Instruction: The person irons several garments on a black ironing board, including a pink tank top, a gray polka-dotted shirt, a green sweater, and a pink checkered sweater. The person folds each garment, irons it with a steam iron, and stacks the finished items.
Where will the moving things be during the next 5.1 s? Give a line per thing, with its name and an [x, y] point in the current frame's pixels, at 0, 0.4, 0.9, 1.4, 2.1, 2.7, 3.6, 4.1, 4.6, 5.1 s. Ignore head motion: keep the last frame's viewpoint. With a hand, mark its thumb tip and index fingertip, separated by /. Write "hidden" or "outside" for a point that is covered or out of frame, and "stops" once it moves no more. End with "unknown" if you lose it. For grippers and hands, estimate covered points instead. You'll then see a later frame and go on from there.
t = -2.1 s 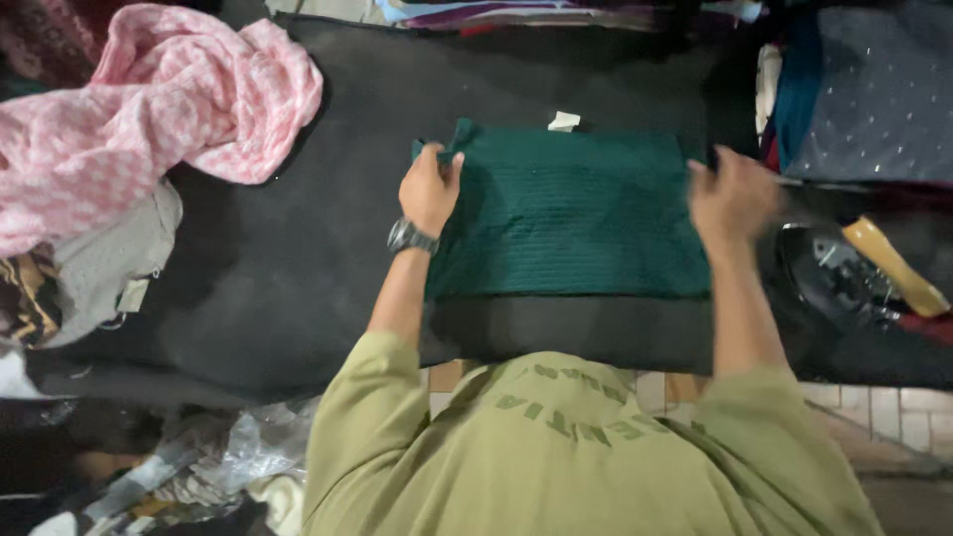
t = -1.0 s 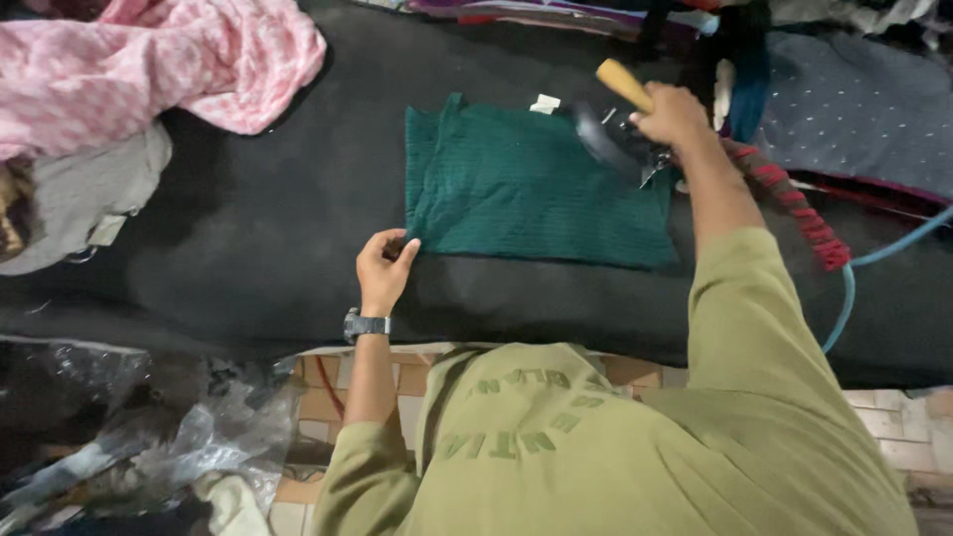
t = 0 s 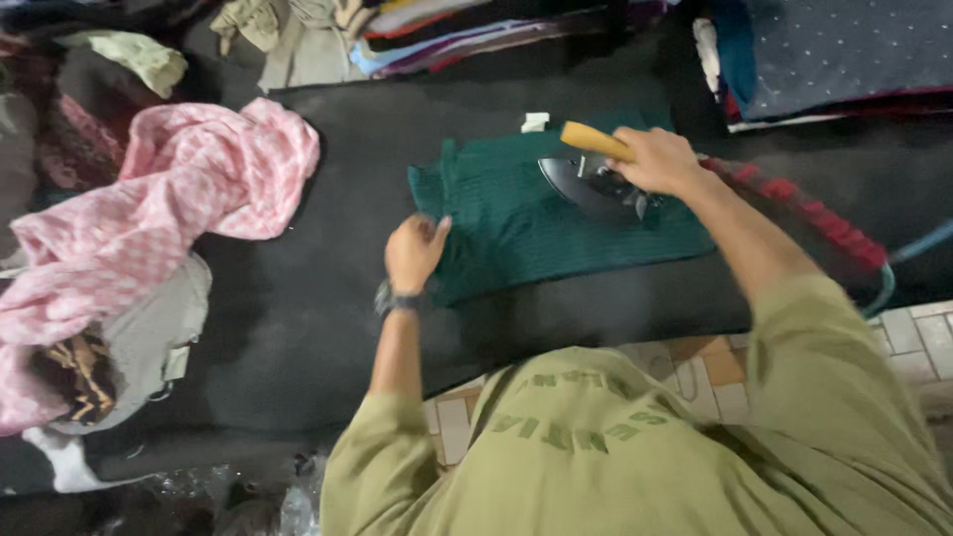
green ribbed sweater: [548, 211] [553, 216] [556, 213] [566, 201] [566, 201] [561, 212] [525, 101] [544, 216] [551, 221] [555, 236]
steam iron with wooden handle: [599, 173] [573, 149] [447, 164] [462, 299] [537, 286] [769, 211] [802, 194] [802, 194] [779, 199] [625, 155]
left hand: [450, 221]/[431, 231] [448, 171]/[436, 179] [463, 308]/[446, 320] [379, 277]/[381, 284] [471, 284]/[452, 241] [451, 308]/[433, 308] [463, 250]/[465, 211] [447, 314]/[465, 286] [400, 184]/[382, 184] [424, 169]/[410, 171]
right hand: [610, 160]/[620, 142] [578, 144]/[588, 127] [447, 154]/[453, 137] [488, 312]/[472, 300] [560, 292]/[544, 275] [783, 208]/[814, 193] unknown

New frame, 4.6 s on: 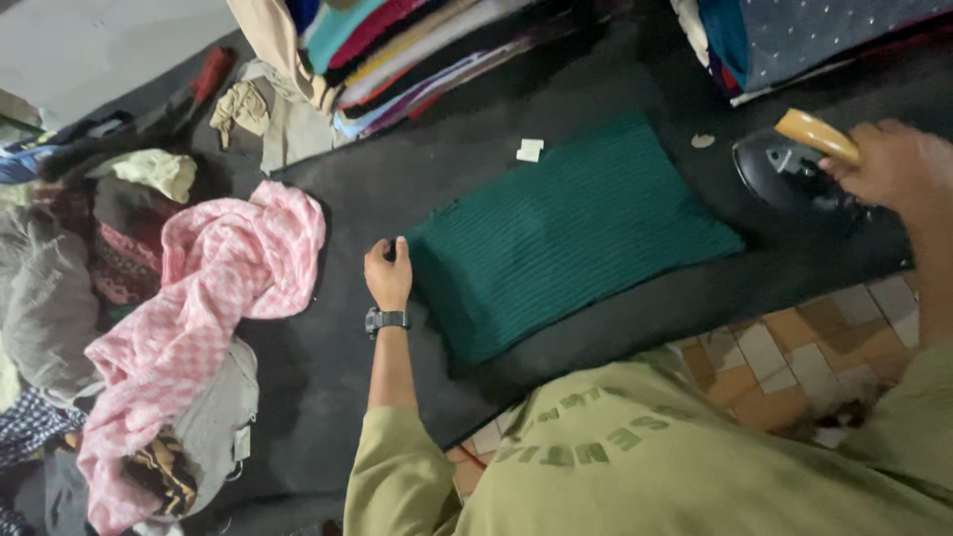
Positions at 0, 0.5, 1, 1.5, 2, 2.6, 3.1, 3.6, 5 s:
green ribbed sweater: [563, 235] [569, 250] [556, 238] [557, 238] [545, 251] [554, 247] [547, 248] [550, 238] [550, 238]
steam iron with wooden handle: [804, 167] [617, 167] [652, 230] [623, 218] [519, 220] [482, 213] [413, 230] [475, 368] [777, 179]
left hand: [406, 232]/[391, 235] [426, 213]/[414, 217] [437, 309]/[432, 317] [471, 340]/[462, 340] [463, 361]/[453, 355] [400, 216]/[395, 220] [477, 361]/[465, 363] [416, 372]/[415, 369] [478, 331]/[442, 313]
right hand: [820, 155]/[853, 139] [622, 154]/[624, 131] [677, 211]/[651, 198] [651, 201]/[640, 181] [540, 206]/[531, 188] [491, 199]/[477, 181] [407, 227]/[369, 191] [489, 338]/[434, 343] [782, 166]/[794, 110]

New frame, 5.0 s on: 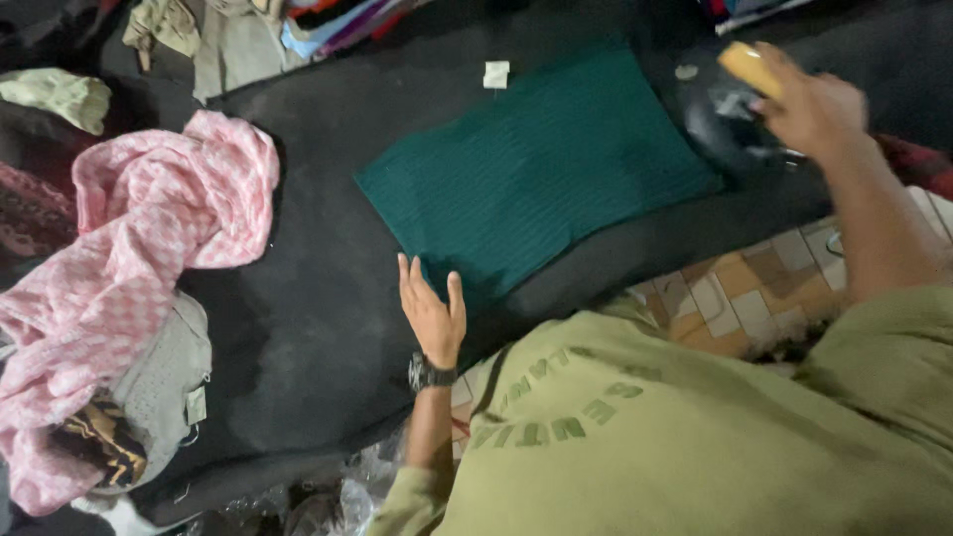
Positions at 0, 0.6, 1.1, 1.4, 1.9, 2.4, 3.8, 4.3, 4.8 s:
green ribbed sweater: [533, 171] [535, 172] [519, 179] [522, 172] [530, 175] [528, 160] outside outside outside
steam iron with wooden handle: [752, 116] [814, 94] [692, 123] [553, 238] [782, 82] [853, 47] stops
pink checkered sweater: [134, 253] [134, 253] [134, 253] [134, 253] [134, 253] [134, 253] [134, 253] [134, 253] [208, 252]
left hand: [454, 276]/[415, 258] [445, 286]/[433, 309] [440, 297]/[423, 304] [434, 295]/[419, 302] [434, 291]/[418, 302] [401, 251]/[401, 255] [732, 10]/outside [347, 175]/[299, 175] [372, 178]/[363, 175]
right hand: [756, 104]/[771, 44] [821, 93]/[850, 70] [709, 126]/[728, 98] [591, 236]/[563, 224] [751, 124]/[777, 105] [645, 154]/[644, 145] outside [650, 213]/[655, 184] [633, 235]/[644, 217]

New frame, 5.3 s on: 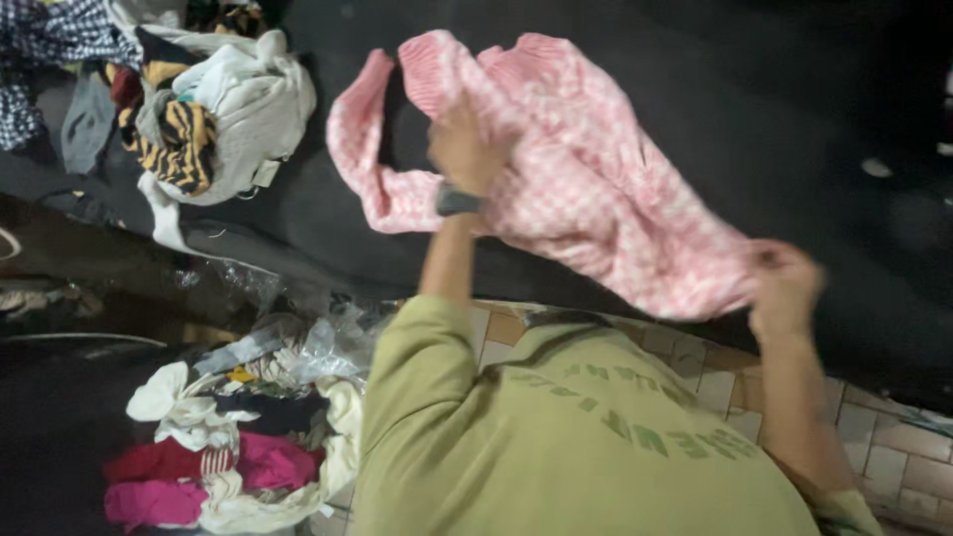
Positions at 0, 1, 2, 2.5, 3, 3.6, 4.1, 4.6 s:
pink checkered sweater: [558, 171] [660, 338] [709, 235] [769, 309] [684, 307] [663, 194] [663, 212] [666, 210]
left hand: [516, 140]/[490, 112] [341, 228]/[320, 207] [598, 212]/[599, 198] [549, 247]/[542, 237] [461, 184]/[426, 146] [429, 185]/[412, 176] [514, 260]/[491, 256] [608, 104]/[597, 80]
right hand: [751, 256]/[754, 245] outside [621, 248]/[627, 203] outside outside [772, 304]/[783, 304] [799, 331]/[818, 329] [782, 150]/[796, 132]

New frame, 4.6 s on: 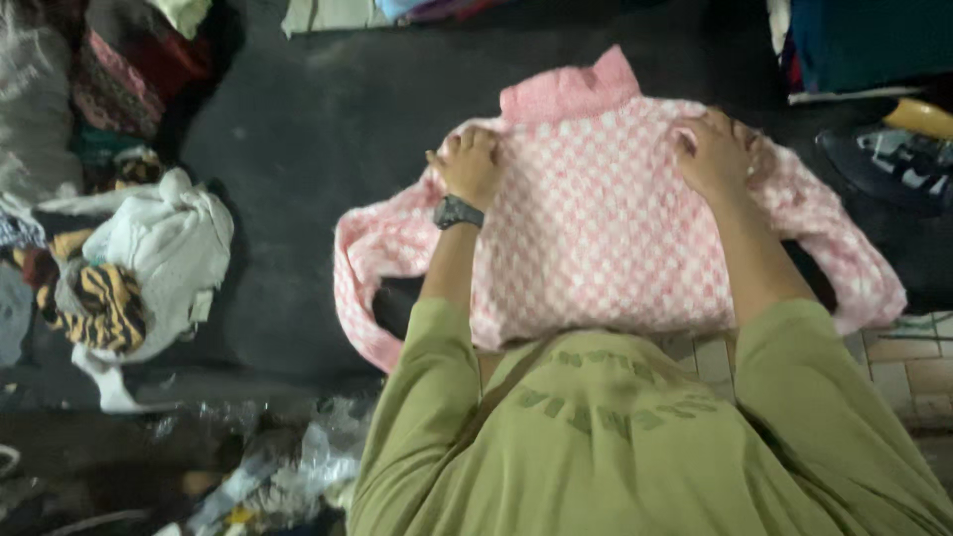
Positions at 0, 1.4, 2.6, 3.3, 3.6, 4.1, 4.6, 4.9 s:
pink checkered sweater: [596, 216] [601, 203] [575, 205] [583, 206] [594, 206] [598, 210] [593, 211] [596, 200]
left hand: [504, 144]/[487, 127] [533, 200]/[511, 172] [459, 224]/[432, 217] [395, 299]/[340, 316] [323, 287]/[306, 278] [477, 182]/[465, 176] [457, 170]/[442, 158] [588, 193]/[585, 173]
right hand: [667, 137]/[673, 119] [918, 190]/outside [669, 166]/[674, 144] [519, 230]/[510, 193] [581, 249]/[571, 203] [770, 210]/[733, 189] [778, 177]/[791, 151] [764, 172]/[774, 155]

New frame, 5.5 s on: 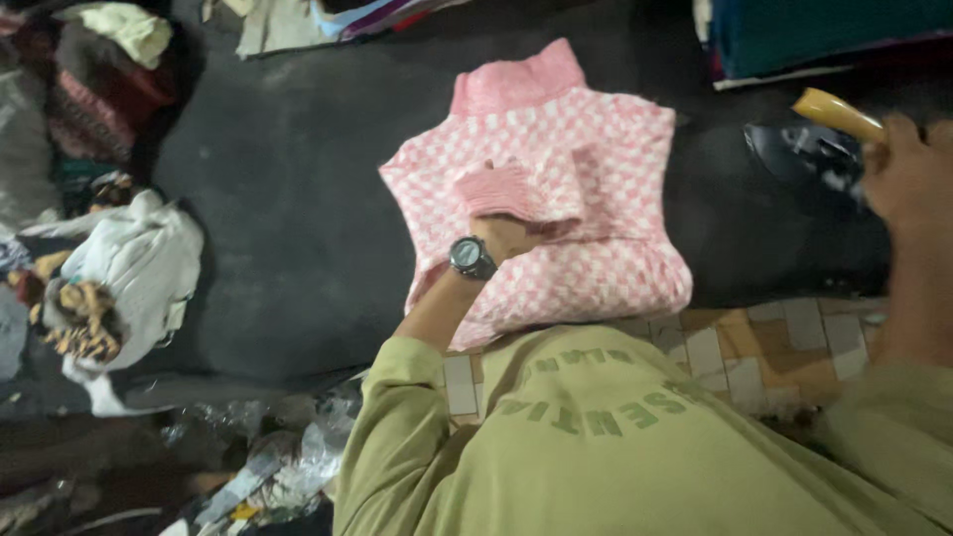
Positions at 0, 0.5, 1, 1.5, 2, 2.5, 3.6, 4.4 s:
steam iron with wooden handle: [822, 149] [619, 166] [531, 190] [536, 72] [477, 90] [494, 198] [789, 223] [785, 168]
pink checkered sweater: [543, 201] [535, 213] [545, 209] [539, 208] [524, 211] [550, 205] [544, 209] [547, 222]
left hand: [569, 226]/[559, 194] [571, 233]/[559, 194] [401, 175]/[381, 163] [398, 174]/[393, 178] [401, 174]/[395, 172] [393, 174]/[379, 168] [425, 303]/[402, 306] [410, 316]/[403, 298]
right hand: [866, 136]/[894, 132] [642, 150]/[640, 133] [547, 173]/[540, 156] [534, 53]/[543, 34] [470, 83]/[484, 52] [485, 192]/[494, 167] [758, 240]/[781, 227] [696, 280]/[708, 259]

